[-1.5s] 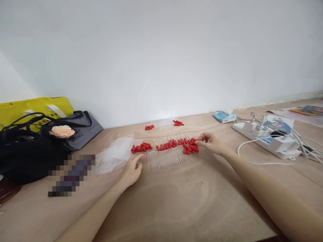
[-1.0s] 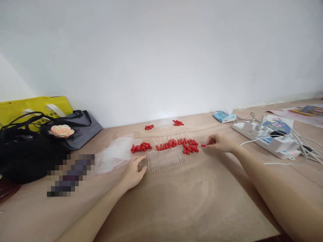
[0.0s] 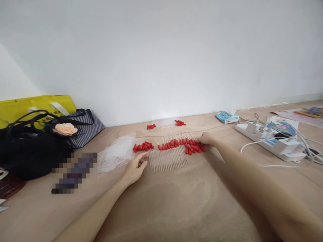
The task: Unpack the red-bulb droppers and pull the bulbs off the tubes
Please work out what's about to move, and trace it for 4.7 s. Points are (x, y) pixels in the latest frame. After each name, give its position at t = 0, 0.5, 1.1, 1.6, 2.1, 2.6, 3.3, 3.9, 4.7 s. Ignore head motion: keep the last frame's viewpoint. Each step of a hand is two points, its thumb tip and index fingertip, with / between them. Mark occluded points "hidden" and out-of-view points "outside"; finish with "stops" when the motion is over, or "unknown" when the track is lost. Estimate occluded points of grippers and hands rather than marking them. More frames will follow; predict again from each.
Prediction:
red rubber bulb: (198, 141) (195, 135) (174, 166) (170, 172) (171, 173) (184, 153) (203, 139) (207, 148) (207, 148)
clear dropper tube: hidden (191, 124) (164, 167) (162, 172) (163, 173) (133, 156) (148, 160) (149, 161) hidden
left hand: (146, 161)/(149, 154) (148, 160)/(150, 152) (163, 170)/(167, 165) (165, 171)/(165, 173) (164, 173)/(165, 175) (132, 158)/(133, 154) (149, 155)/(147, 153) (149, 155)/(148, 154) (151, 171)/(148, 150)
right hand: (195, 142)/(200, 143) (195, 134)/(196, 139) (175, 167)/(172, 164) (174, 171)/(173, 172) (176, 174)/(174, 176) (184, 156)/(182, 155) (200, 139)/(202, 142) (196, 139)/(200, 142) (191, 137)/(195, 141)

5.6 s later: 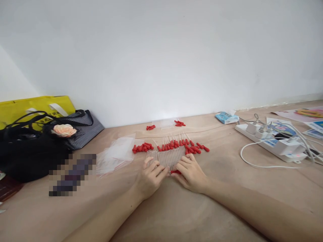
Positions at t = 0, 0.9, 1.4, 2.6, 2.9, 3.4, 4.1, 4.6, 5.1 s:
red rubber bulb: (176, 172) (182, 166) (203, 140) hidden hidden hidden hidden hidden hidden
clear dropper tube: (166, 173) (155, 163) (142, 157) (142, 162) (142, 162) hidden hidden hidden hidden
red rubber bulb: hidden hidden hidden (192, 143) (192, 133) (175, 167) (174, 174) (186, 151) (203, 140)
clear dropper tube: hidden hidden hidden hidden (185, 126) (163, 166) (164, 173) (140, 154) (142, 159)
left hand: (165, 172)/(170, 170) (155, 165)/(157, 164) (140, 159)/(141, 153) (143, 154)/(143, 155) (141, 154)/(142, 156) (156, 164)/(158, 160) (162, 172)/(163, 174) (138, 157)/(139, 159) (144, 158)/(143, 157)
right hand: (173, 174)/(175, 173) (180, 167)/(180, 167) (199, 140)/(199, 141) (191, 142)/(195, 144) (189, 134)/(189, 137) (173, 169)/(175, 169) (173, 175)/(175, 175) (185, 151)/(184, 152) (200, 140)/(200, 142)

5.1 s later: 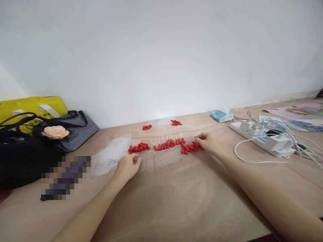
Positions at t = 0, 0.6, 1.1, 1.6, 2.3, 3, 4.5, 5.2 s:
red rubber bulb: hidden hidden hidden hidden (173, 164) (167, 173) (192, 138) (196, 139)
clear dropper tube: hidden hidden hidden hidden (158, 163) (159, 173) (138, 161) (139, 162)
left hand: (140, 159)/(139, 158) (134, 156)/(134, 155) (133, 157)/(135, 151) (135, 158)/(138, 153) (134, 156)/(137, 153) (159, 172)/(159, 174) (141, 162)/(138, 157) (142, 161)/(139, 156)
right hand: (196, 139)/(196, 140) (190, 139)/(191, 142) (182, 141)/(186, 141) unknown

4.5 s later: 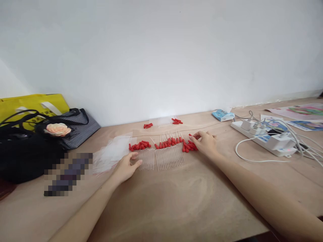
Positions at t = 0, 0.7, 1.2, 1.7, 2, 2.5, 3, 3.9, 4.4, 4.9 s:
red rubber bulb: hidden hidden (183, 140) (178, 145) (173, 150) (161, 166) (160, 173) (125, 150) (128, 149) (128, 149)
clear dropper tube: hidden hidden hidden hidden (179, 138) (170, 162) (169, 172) (180, 151) (178, 156) (180, 155)
left hand: (142, 160)/(139, 154) (142, 158)/(139, 154) (139, 155)/(138, 153) (137, 154)/(137, 154) (146, 158)/(149, 155) (163, 168)/(163, 168) (160, 174)/(158, 176) (127, 151)/(125, 146) (141, 156)/(142, 156) (143, 158)/(143, 159)
right hand: (191, 137)/(193, 139) (195, 134)/(198, 143) (183, 136)/(186, 138) unknown

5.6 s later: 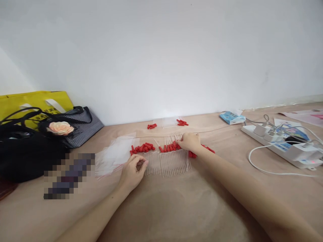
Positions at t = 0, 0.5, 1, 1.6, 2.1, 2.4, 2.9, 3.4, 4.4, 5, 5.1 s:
red rubber bulb: (180, 143) (168, 163) (160, 166) (163, 183) (131, 157) (130, 147) (133, 149) hidden hidden hidden hidden
clear dropper tube: hidden (161, 154) (170, 167) (173, 180) (184, 155) (183, 158) (182, 160) (185, 162) (187, 162) hidden hidden
red rubber bulb: hidden hidden hidden hidden hidden hidden hidden (186, 144) (189, 140) (168, 167) (164, 166)
clear dropper tube: hidden hidden hidden hidden hidden hidden hidden hidden (185, 133) (160, 150) (157, 151)
left hand: (147, 161)/(146, 164) (157, 166)/(159, 162) (160, 168)/(164, 168) (164, 185)/(163, 187) (130, 158)/(133, 152) (133, 148)/(132, 146) (150, 162)/(151, 160) (153, 166)/(153, 164) (152, 165)/(153, 165) (159, 164)/(159, 160) (162, 166)/(163, 165)
right hand: (179, 140)/(183, 144) (172, 163)/(177, 170) (167, 177)/(172, 172) (174, 181)/(174, 180) (190, 164)/(184, 158) (185, 155)/(180, 154) (177, 163)/(180, 161) (187, 157)/(190, 160) (188, 138)/(190, 142) (168, 164)/(170, 170) (168, 165)/(169, 172)

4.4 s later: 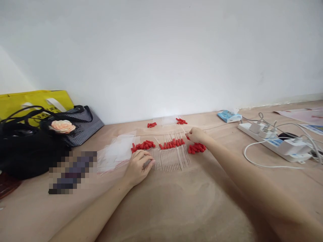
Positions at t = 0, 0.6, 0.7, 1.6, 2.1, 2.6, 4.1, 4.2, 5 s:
red rubber bulb: (188, 137) (168, 161) (165, 161) (165, 174) (137, 155) (130, 149) (131, 152) stops
clear dropper tube: (184, 130) (161, 146) (158, 147) (174, 174) (184, 152) (186, 156) (189, 157) (189, 157) hidden
dropper with red bulb: hidden hidden hidden hidden hidden (182, 139) (182, 139) (182, 139) (173, 170)
left hand: (153, 161)/(153, 161) (160, 159)/(159, 156) (163, 161)/(164, 161) (168, 176)/(165, 174) (136, 156)/(138, 154) (134, 149)/(130, 144) (186, 171)/(178, 154) (185, 171)/(177, 153) (167, 172)/(170, 170)
right hand: (187, 136)/(189, 139) (168, 159)/(170, 165) (168, 160)/(169, 167) (174, 174)/(176, 174) (190, 156)/(185, 154) (189, 151)/(185, 149) (182, 139)/(184, 139) (182, 137)/(184, 138) (175, 171)/(175, 170)

